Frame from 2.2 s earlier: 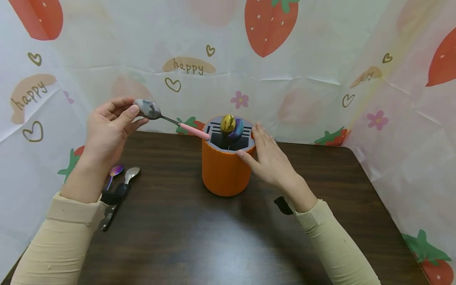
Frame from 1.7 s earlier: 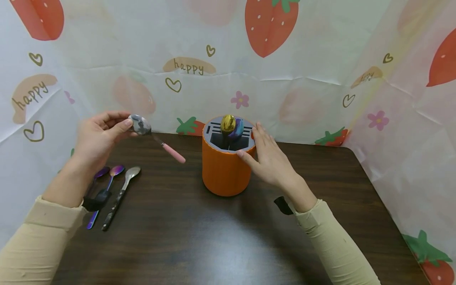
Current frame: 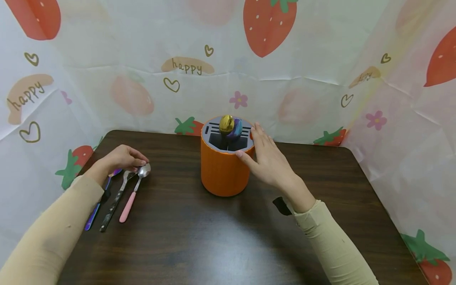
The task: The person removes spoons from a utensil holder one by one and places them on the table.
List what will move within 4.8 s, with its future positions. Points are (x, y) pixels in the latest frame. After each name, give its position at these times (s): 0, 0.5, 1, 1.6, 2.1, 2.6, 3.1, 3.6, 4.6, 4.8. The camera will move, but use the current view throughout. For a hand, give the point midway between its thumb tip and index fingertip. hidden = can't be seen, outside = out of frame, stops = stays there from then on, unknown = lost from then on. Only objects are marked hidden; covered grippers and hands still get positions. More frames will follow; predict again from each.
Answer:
left hand: (150, 162) (151, 164) (151, 164) (150, 164) (153, 152) (165, 136) (190, 127) (213, 123) (225, 123) (224, 123)

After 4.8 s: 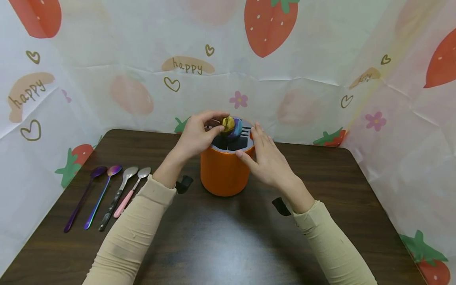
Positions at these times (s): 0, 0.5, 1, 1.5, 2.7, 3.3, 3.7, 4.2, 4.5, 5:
long gold spoon: (228, 126) (223, 127) (213, 123) (203, 119) (148, 129) (141, 171) (142, 186) (146, 188) (148, 189) (149, 191)
left hand: (224, 123) (219, 119) (206, 107) (189, 98) (138, 111) (150, 139) (157, 150) (159, 155) (160, 157) (162, 160)

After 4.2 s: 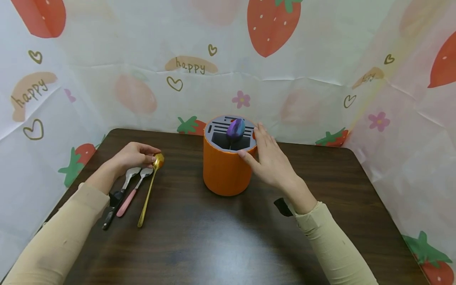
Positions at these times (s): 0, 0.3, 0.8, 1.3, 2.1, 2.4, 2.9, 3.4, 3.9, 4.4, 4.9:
long gold spoon: (150, 188) (154, 189) (156, 190) (156, 192) (153, 199) stops
left hand: (161, 155) (162, 157) (164, 160) (165, 162) (162, 162) (164, 152) (172, 124) (201, 115) (228, 118) (236, 125) (236, 127)

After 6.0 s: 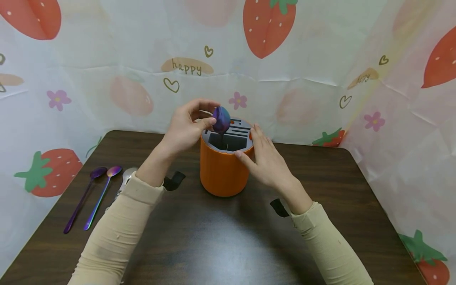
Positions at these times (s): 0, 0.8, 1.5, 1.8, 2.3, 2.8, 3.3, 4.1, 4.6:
large iridescent spoon with ornate handle: (222, 127) (208, 120) (176, 106) (159, 112) (160, 146) (169, 173) (169, 185) (169, 190) (169, 193)
left hand: (216, 115) (191, 101) (147, 89) (130, 96) (145, 119) (167, 141) (176, 152) (177, 159) (177, 163)

